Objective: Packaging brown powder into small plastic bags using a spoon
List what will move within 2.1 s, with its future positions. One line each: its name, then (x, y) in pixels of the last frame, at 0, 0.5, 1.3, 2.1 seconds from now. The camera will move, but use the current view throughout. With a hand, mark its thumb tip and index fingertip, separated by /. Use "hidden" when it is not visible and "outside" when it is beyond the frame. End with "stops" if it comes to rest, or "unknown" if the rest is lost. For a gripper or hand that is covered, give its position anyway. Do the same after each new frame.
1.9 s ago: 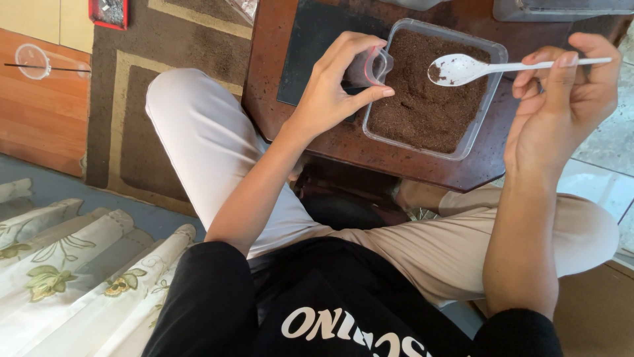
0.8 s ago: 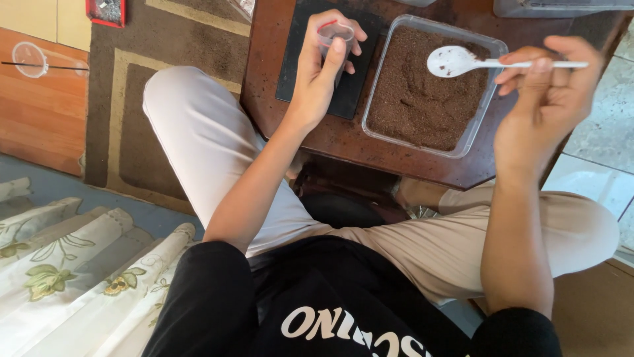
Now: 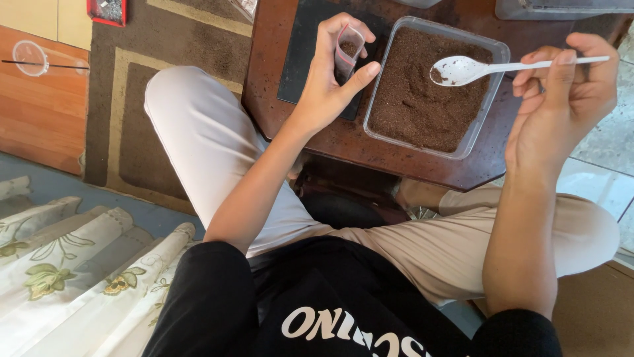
white plastic spoon: (495, 67) (477, 75) (499, 69) (474, 75)
small clear zip bag with red seal: (348, 52) (369, 65) (365, 63) (377, 130)
left hand: (377, 67)/(360, 33) (393, 85)/(380, 47) (385, 78)/(377, 40) (381, 148)/(407, 115)
right hand: (569, 49)/(570, 45) (551, 78)/(555, 69) (560, 54)/(569, 46) (375, 147)/(397, 111)

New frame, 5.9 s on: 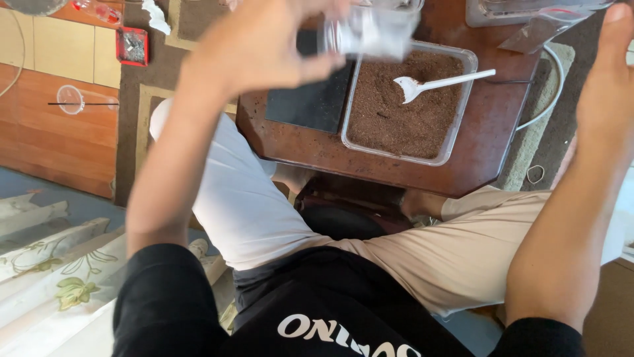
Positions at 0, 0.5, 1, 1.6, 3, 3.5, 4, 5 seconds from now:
small clear zip bag with red seal: (369, 32) (358, 156) (366, 154) (346, 159) (252, 104) hidden hidden hidden
small clear zip bag with red seal: hidden hidden hidden hidden hidden hidden outside (422, 103)
left hand: (334, 62)/(337, 31) (343, 162)/(356, 126) (352, 205)/(351, 107) (350, 172)/(353, 127) (220, 99)/(268, 66) unknown
right hand: (624, 10)/(588, 79) (361, 195)/(374, 141) (376, 173)/(379, 147) (361, 182)/(364, 146) unknown

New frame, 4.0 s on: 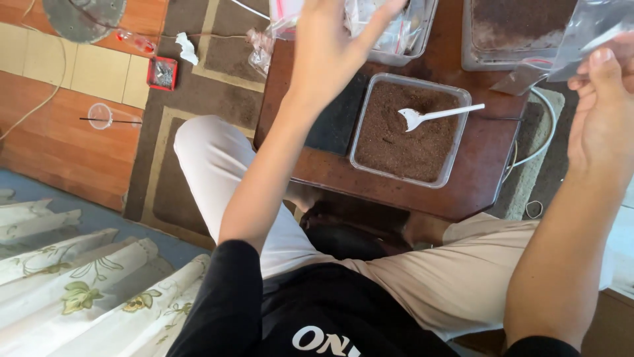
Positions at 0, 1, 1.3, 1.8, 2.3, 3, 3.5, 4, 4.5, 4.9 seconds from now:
white plastic spoon: (434, 115) (434, 115) (434, 115) (434, 115) (416, 128) (472, 101) (459, 106) (450, 114) (424, 128) (432, 124)
small clear zip bag with red seal: (589, 35) (420, 126) (399, 136) (362, 85) (364, 95) (381, 99) (380, 103) (377, 102) (345, 77) (350, 80)
left hand: (395, 2)/outside (401, 151)/(435, 84) (374, 153)/(421, 99) (377, 107)/(371, 70) (387, 125)/(378, 71) (404, 122)/(394, 81) (406, 125)/(398, 84) (403, 125)/(394, 82) (374, 86)/(358, 57) (378, 102)/(361, 56)
right hand: (599, 55)/(613, 41) (427, 148)/(424, 123) (405, 153)/(400, 126) (503, 97)/(519, 88) (420, 130)/(415, 128) (532, 105)/(521, 107) (513, 107)/(502, 111) (496, 121)/(486, 120) (440, 129)/(433, 132) (446, 122)/(444, 125)

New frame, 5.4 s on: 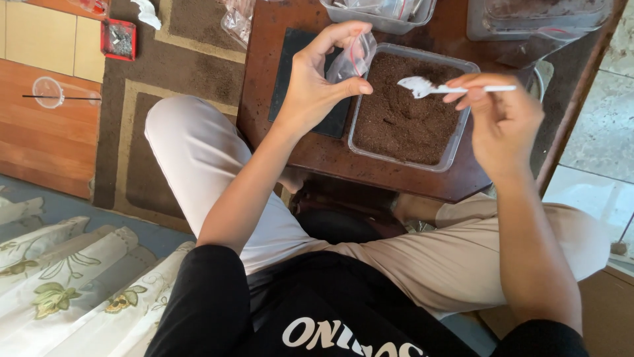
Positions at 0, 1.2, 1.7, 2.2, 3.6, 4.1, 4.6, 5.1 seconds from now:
white plastic spoon: (444, 89) (457, 88) (467, 96) (457, 100) (480, 85) (453, 103) (490, 85) (451, 93)
small clear zip bag with red seal: (352, 60) (348, 66) (350, 69) (343, 62) (382, 74) (392, 91) (379, 72) (353, 34)
left hand: (375, 87)/(366, 29) (378, 85)/(369, 42) (376, 84)/(370, 44) (367, 74)/(349, 66) (404, 108)/(399, 52) (417, 116)/(412, 68) (405, 91)/(394, 46) (368, 52)/(360, 31)
right hand: (474, 86)/(465, 87) (503, 77)/(501, 75) (514, 99)/(512, 100) (505, 101)/(504, 100) (540, 71)/(539, 79) (495, 113)/(493, 120) (549, 76)/(550, 78) (498, 85)/(494, 88)

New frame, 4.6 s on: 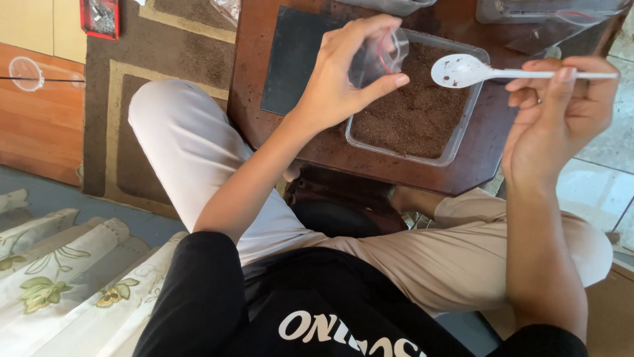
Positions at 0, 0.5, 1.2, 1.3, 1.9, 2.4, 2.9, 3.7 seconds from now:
white plastic spoon: (500, 73) (458, 83) (476, 78) (479, 78) (483, 77) (488, 81) (463, 89) (518, 82)
small clear zip bag with red seal: (379, 58) (352, 14) (360, 29) (362, 30) (385, 58) (395, 72) (395, 79) (387, 66)
left hand: (408, 79)/(397, 28) (369, 35)/(360, 11) (376, 46)/outside (378, 49)/outside (409, 83)/(401, 29) (418, 98)/(416, 47) (427, 105)/(421, 55) (415, 97)/(414, 41)
right hand: (565, 65)/(565, 66) (509, 74)/(504, 77) (533, 65)/(529, 70) (536, 65)/(532, 68) (542, 68)/(539, 74) (553, 81)/(555, 83) (514, 95)/(514, 96) (605, 89)/(601, 88)

